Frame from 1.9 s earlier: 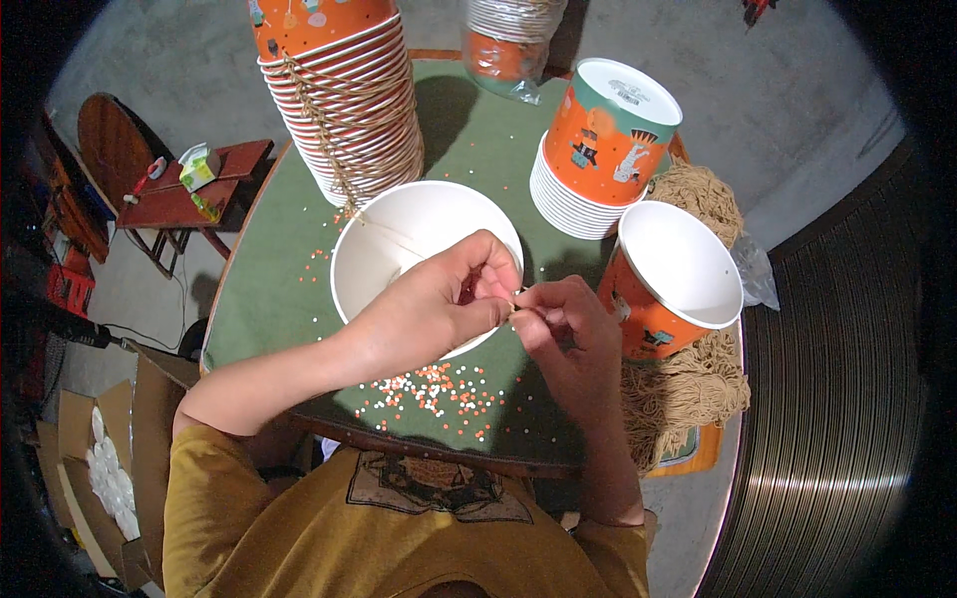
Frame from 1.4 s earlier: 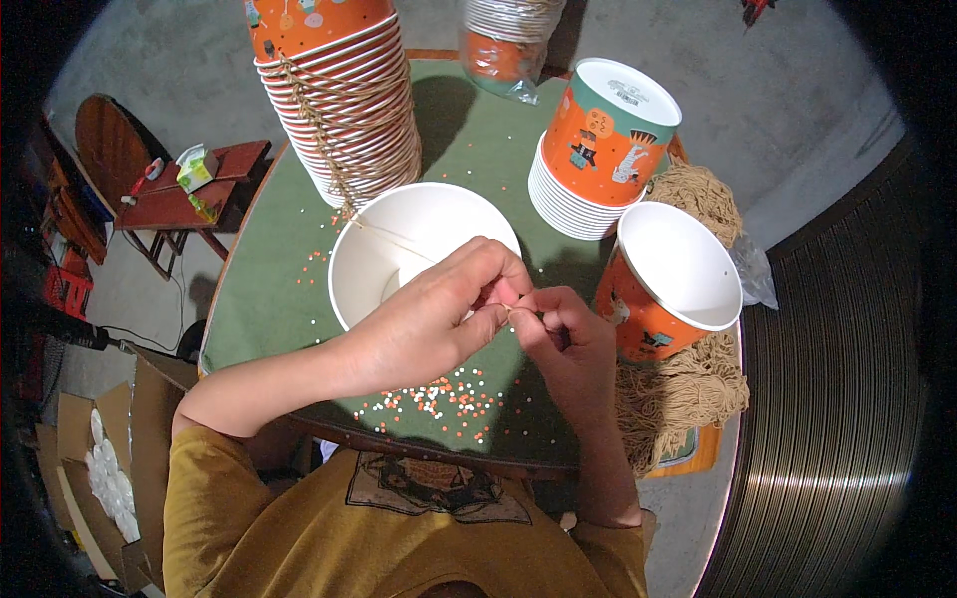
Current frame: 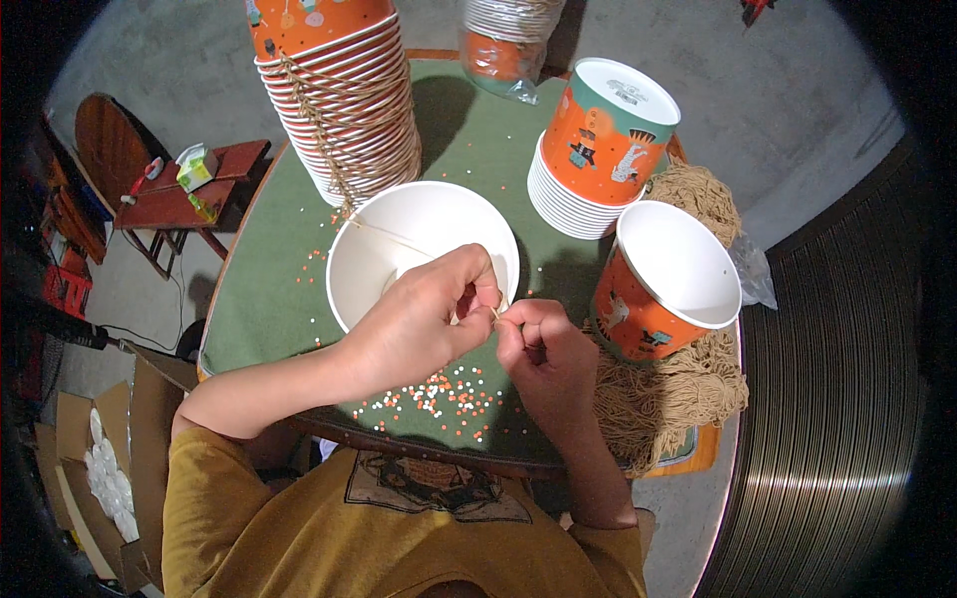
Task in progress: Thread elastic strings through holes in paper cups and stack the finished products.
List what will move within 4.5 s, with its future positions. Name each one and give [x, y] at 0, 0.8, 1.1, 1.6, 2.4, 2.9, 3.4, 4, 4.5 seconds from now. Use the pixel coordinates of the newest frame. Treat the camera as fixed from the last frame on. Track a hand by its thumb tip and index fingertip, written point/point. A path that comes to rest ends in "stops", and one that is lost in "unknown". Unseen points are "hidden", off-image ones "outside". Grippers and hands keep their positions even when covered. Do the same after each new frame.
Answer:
orange paper cup: [423, 265] [423, 265] [423, 265] [423, 265] [423, 265] [423, 265] [425, 262] [429, 257] [447, 254]
tan string: [495, 314] [508, 305] [501, 310] [505, 316] [507, 310] [509, 319] [497, 332] [473, 354] [459, 342]
left hand: [486, 312]/[480, 300] [498, 312]/[489, 293] [500, 311]/[488, 284] [497, 317]/[489, 288] [497, 318]/[494, 287] [486, 314]/[489, 298] [481, 320]/[475, 308] [438, 367]/[433, 355] [444, 339]/[452, 351]
right hand: [496, 331]/[519, 326] [521, 312]/[525, 302] [514, 334]/[515, 306] [515, 318]/[516, 316] [514, 317]/[521, 311] [526, 327]/[526, 327] [493, 372]/[500, 367] [466, 396]/[471, 387] [444, 395]/[437, 379]

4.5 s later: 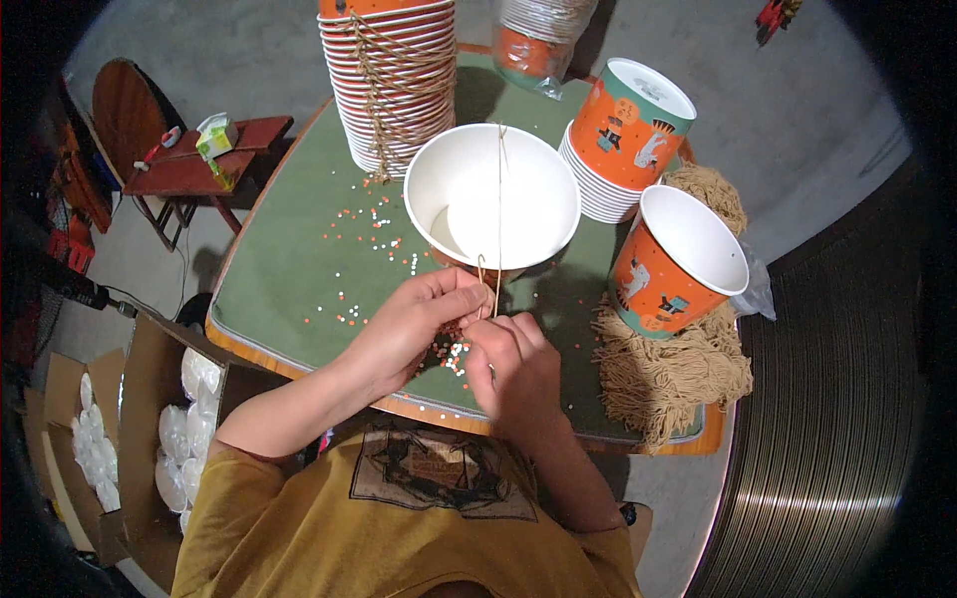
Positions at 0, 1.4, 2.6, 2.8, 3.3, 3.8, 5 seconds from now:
orange paper cup: [490, 206] [543, 213] outside outside outside outside outside
orange paper cup: [677, 265] [677, 265] [677, 265] [677, 265] [677, 265] [677, 265] [607, 244]
tan string: [495, 292] [502, 304] outside outside outside [407, 31] [388, 43]
left hand: [481, 287]/[487, 301] [458, 242]/[469, 227] unknown
right hand: [473, 347]/[472, 325] [467, 350]/[458, 318] outside outside outside outside [709, 308]/[711, 305]

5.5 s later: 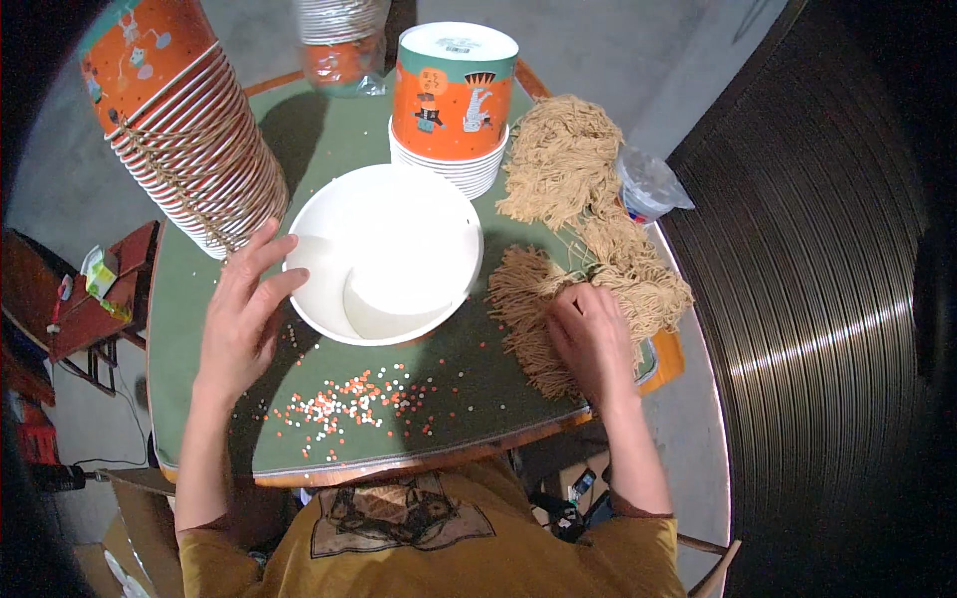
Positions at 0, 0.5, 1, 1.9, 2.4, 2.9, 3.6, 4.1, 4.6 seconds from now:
orange paper cup: [383, 256] [388, 258] [388, 258] [388, 258] [370, 239] [307, 264] [310, 265] [321, 278] [310, 272]
tan string: [573, 299] [500, 350] [396, 417] [441, 364] [495, 277] [397, 277] [399, 289] hidden hidden
left hand: [272, 302]/[295, 277] [415, 433]/[423, 390] [375, 423]/[383, 406] [414, 366]/[409, 342] [470, 283]/[447, 238] [305, 336]/[344, 244] [350, 324]/[377, 255] [409, 318]/[398, 313] [409, 322]/[397, 315]
right hand: [557, 323]/[559, 309] [468, 415]/[458, 403] [422, 422]/[412, 412] [438, 376]/[434, 356] [518, 276]/[512, 269] [412, 286]/[416, 290] [402, 299]/[412, 287] [422, 330]/[430, 320] [417, 338]/[423, 331]

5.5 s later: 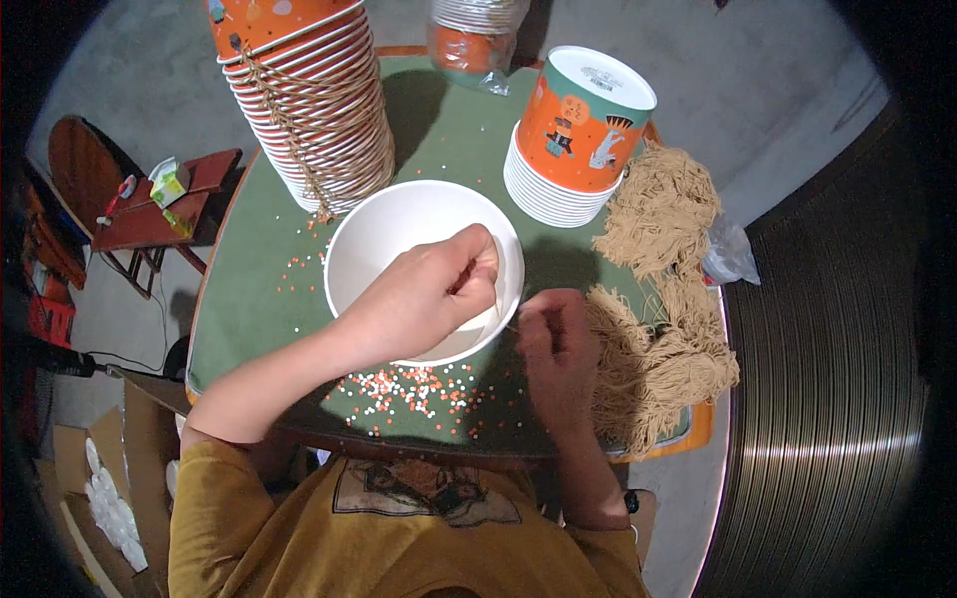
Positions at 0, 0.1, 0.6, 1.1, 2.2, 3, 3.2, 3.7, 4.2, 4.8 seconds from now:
tan string: [498, 303] [501, 309] [513, 284] [516, 286] [498, 235] [518, 277] [514, 266] [516, 277] [507, 282] [482, 298]
left hand: [482, 281]/[474, 280] [488, 279]/[480, 277] [508, 302]/[508, 292] [509, 296]/[506, 297] [524, 294]/[529, 294] [511, 322]/[508, 313] [523, 307]/[522, 310] [510, 311]/[516, 309] [485, 289]/[496, 286] [487, 271]/[497, 276]
right hand: [514, 315]/[519, 314] [525, 303]/[531, 293] [513, 285]/[518, 285] [526, 276]/[527, 280] [500, 211]/[495, 208] [521, 237]/[519, 231] [513, 229]/[510, 217] [491, 224]/[494, 211] [521, 289]/[532, 277] [488, 315]/[493, 304]

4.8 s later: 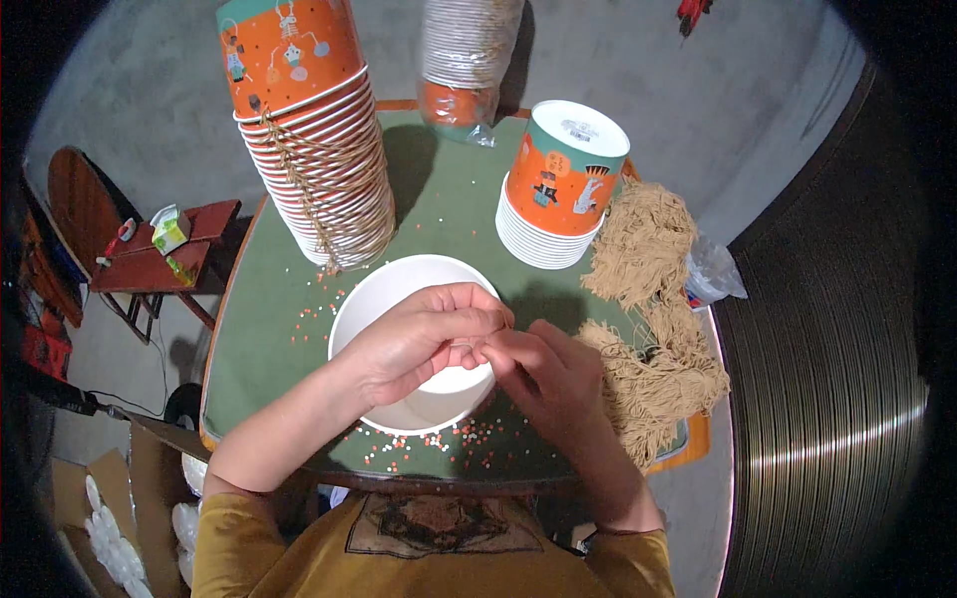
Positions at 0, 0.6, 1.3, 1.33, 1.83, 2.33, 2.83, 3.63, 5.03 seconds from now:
tan string: [490, 338] [505, 321] [513, 333] [515, 334] [523, 344] [518, 341] [523, 346] [530, 361] [542, 351]
left hand: [494, 315]/[502, 318] [497, 322]/[495, 303] [514, 348]/[517, 336] [516, 348]/[518, 338] [514, 359]/[507, 352] [499, 349]/[491, 339] [503, 344]/[505, 335] [528, 371]/[515, 366] [533, 353]/[534, 321]
right hand: [496, 352]/[501, 342] [532, 308]/[526, 305] [525, 322]/[523, 319] [527, 324]/[524, 320] [534, 341]/[536, 333] [519, 352]/[531, 340] [532, 347]/[539, 343] [535, 365]/[543, 357] [541, 359]/[554, 342]

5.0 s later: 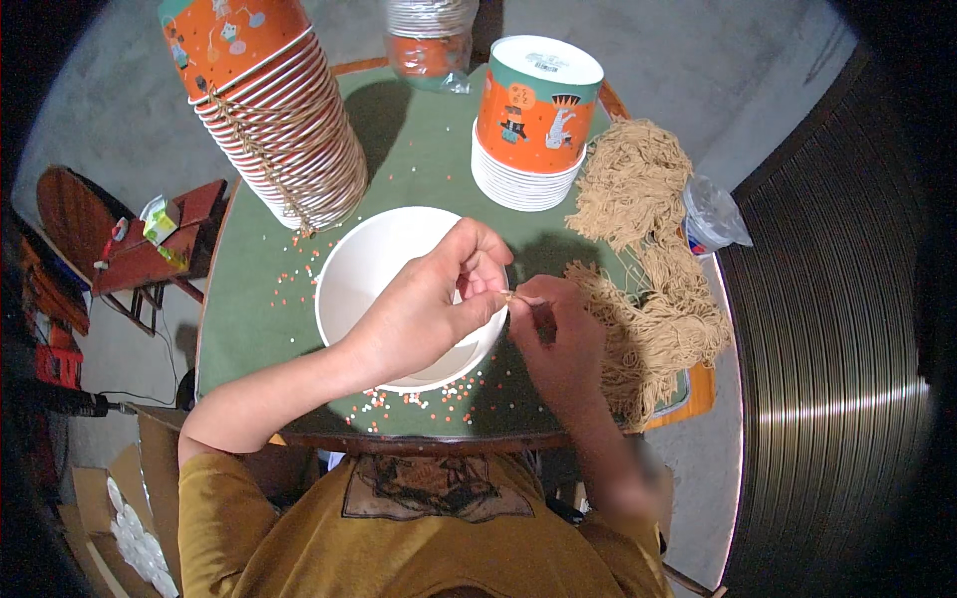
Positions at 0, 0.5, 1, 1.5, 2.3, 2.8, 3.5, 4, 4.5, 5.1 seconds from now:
orange paper cup: [410, 298] [410, 298] [410, 298] [410, 298] [396, 276] [388, 277] [390, 271] [373, 286] [389, 295] [310, 316]
tan string: [510, 296] [510, 298] [515, 302] [511, 308] [461, 364] [421, 385] [386, 403] [425, 409] [491, 354] [418, 298]
left hand: [499, 298]/[498, 263] [503, 300]/[502, 264] [519, 311]/[516, 271] [486, 298]/[485, 290] [375, 381]/[378, 357] [405, 378]/[414, 382] [379, 341]/[401, 341] [435, 382]/[441, 361] [331, 292]/[319, 287] [440, 412]/[435, 399]
right hand: [512, 306]/[525, 286] [513, 318]/[516, 296] [516, 307]/[529, 294] [517, 318]/[529, 309] [463, 392]/[455, 384] [409, 421]/[403, 420] [401, 448]/[396, 438] [440, 469]/[439, 442] [601, 328]/[579, 356] [463, 282]/[437, 280]

